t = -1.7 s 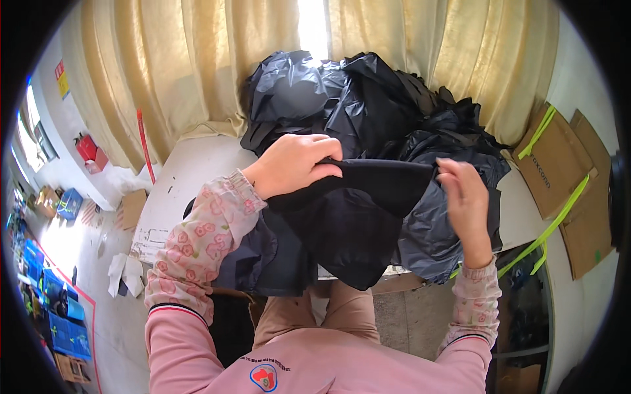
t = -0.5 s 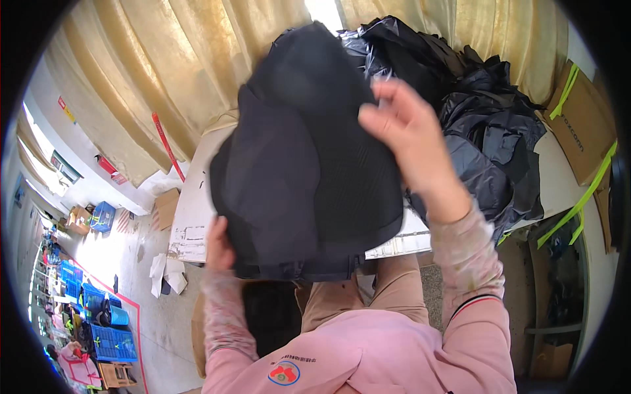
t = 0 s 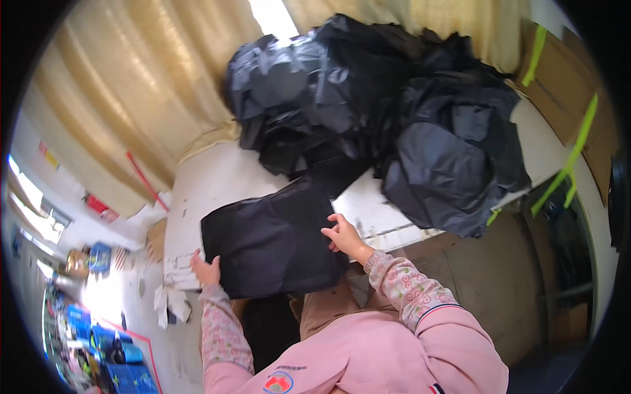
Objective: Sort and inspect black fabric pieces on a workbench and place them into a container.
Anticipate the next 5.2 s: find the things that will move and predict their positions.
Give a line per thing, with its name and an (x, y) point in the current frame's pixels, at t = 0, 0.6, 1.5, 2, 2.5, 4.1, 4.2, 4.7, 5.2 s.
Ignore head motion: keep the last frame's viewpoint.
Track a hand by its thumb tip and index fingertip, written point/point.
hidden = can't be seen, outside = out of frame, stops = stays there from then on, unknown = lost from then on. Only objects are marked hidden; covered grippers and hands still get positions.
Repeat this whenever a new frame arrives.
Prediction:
black fabric panel with mesh: (274, 241) (262, 245) stops
black fabric panel with mesh: (439, 177) (444, 175) (335, 274) (269, 316) (363, 281) (313, 236) (343, 204) (305, 187) (324, 244)
left hand: (217, 258)/(199, 251) (288, 237)/(282, 224) (372, 204)/(366, 150) (338, 192)/(333, 181) (373, 246)/(382, 220) (282, 195)/(283, 190) (292, 220)/(293, 206) (318, 216)/(339, 209) (236, 228)/(263, 221)
right hand: (328, 231)/(334, 222) (476, 186)/(486, 192) (408, 162)/(397, 153) (378, 248)/(379, 227) (431, 174)/(434, 171) (382, 181)/(390, 169) (398, 142)/(406, 135) (404, 106)/(398, 104) (401, 163)/(408, 163)

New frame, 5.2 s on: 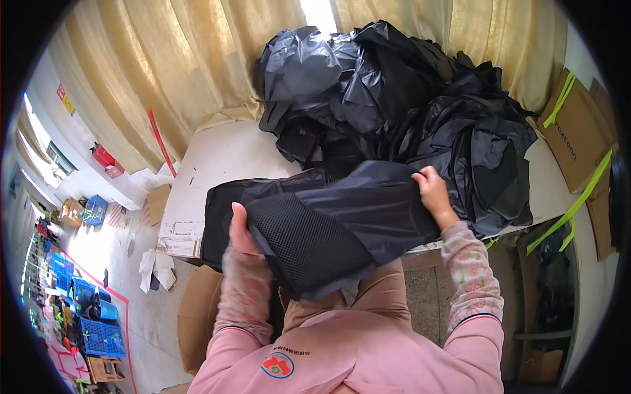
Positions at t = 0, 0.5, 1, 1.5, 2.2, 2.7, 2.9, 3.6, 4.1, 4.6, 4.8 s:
black fabric panel with mesh: (340, 225) (303, 208) (267, 224) stops
black fabric panel with mesh: (498, 172) (498, 172) (498, 172) (498, 172) (477, 178) (423, 232) (421, 220) (417, 224) (389, 210) (370, 224) (391, 230)
left hand: (246, 201)/(274, 199) (206, 195)/(210, 187) (289, 256)/(287, 228) (313, 284)/(321, 253) (335, 252)/(339, 218) (381, 224)/(381, 216) (377, 216)/(380, 203) (344, 220)/(359, 197) (337, 190)/(345, 176) (353, 223)/(351, 189) (351, 264)/(356, 244)
right hand: (411, 173)/(418, 173) (388, 184)/(383, 156) (315, 230)/(324, 226) (362, 146)/(363, 151) (438, 193)/(438, 192) (416, 230)/(420, 214) (410, 239)/(414, 229) (425, 223)/(421, 211) (362, 254)/(378, 213) (374, 241)/(373, 230) (442, 199)/(440, 182)

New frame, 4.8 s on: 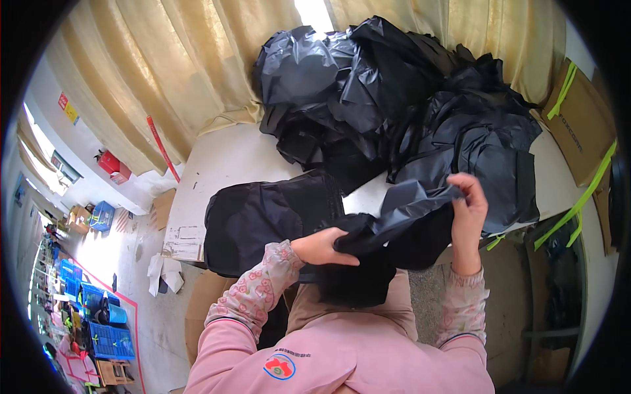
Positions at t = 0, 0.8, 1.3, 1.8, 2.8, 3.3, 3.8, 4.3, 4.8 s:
black fabric panel with mesh: (389, 236) (350, 230) (347, 237) (389, 163) (342, 210) (345, 199) (271, 197) (278, 180) (275, 228)
left hand: (356, 267)/(362, 246) (338, 192)/(350, 187) (335, 220)/(334, 209) (367, 278)/(352, 235) (243, 197)/(269, 195) (248, 193)/(264, 189) (332, 244)/(341, 250) (219, 232)/(226, 228) (265, 229)/(258, 211)
right hand: (449, 200)/(447, 183) (369, 227)/(372, 210) (391, 223)/(398, 210) (445, 116)/(444, 122) (448, 170)/(446, 171) (452, 168)/(442, 151) (202, 97)/(220, 80) (253, 105)/(255, 79) (322, 231)/(334, 214)

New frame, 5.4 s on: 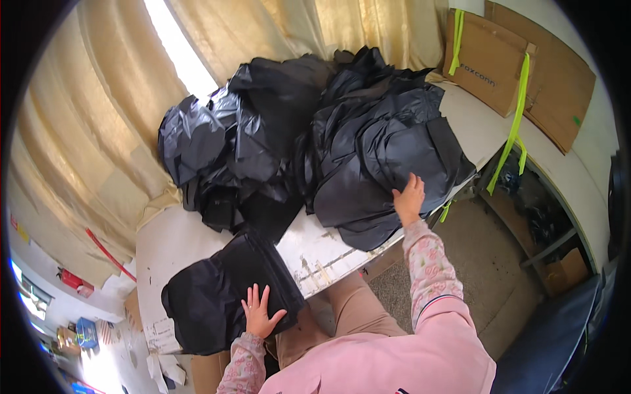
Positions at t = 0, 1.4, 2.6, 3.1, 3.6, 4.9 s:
black fabric panel with mesh: (419, 158) (365, 261) (250, 269) (251, 284) (239, 296) (207, 298)
right hand: (394, 192)/(406, 178) (411, 218)/(415, 225) (321, 210)/(292, 227) (305, 230)/(286, 222) (287, 231)/(266, 231) (310, 224)/(294, 218)

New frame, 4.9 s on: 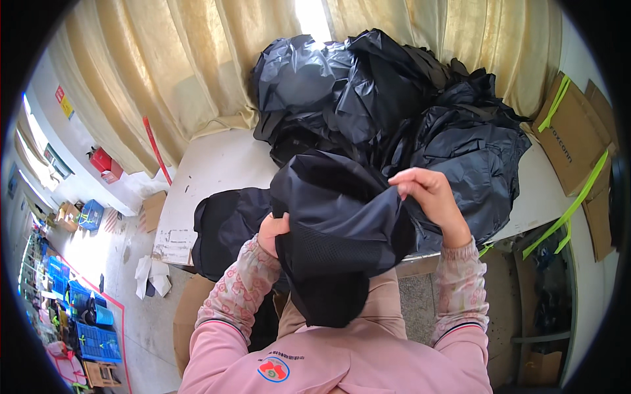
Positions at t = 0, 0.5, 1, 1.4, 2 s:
black fabric panel with mesh: (335, 227) (327, 215) (317, 219) (349, 178) (318, 212)
left hand: (281, 212)/(303, 203) (314, 192)/(329, 181) (274, 181)/(281, 171) (250, 233)/(281, 214) (319, 226)/(341, 218)
right hand: (401, 201)/(391, 189) (347, 208)/(349, 182) (368, 209)/(371, 194) (402, 122)/(398, 125) (352, 179)/(353, 177)

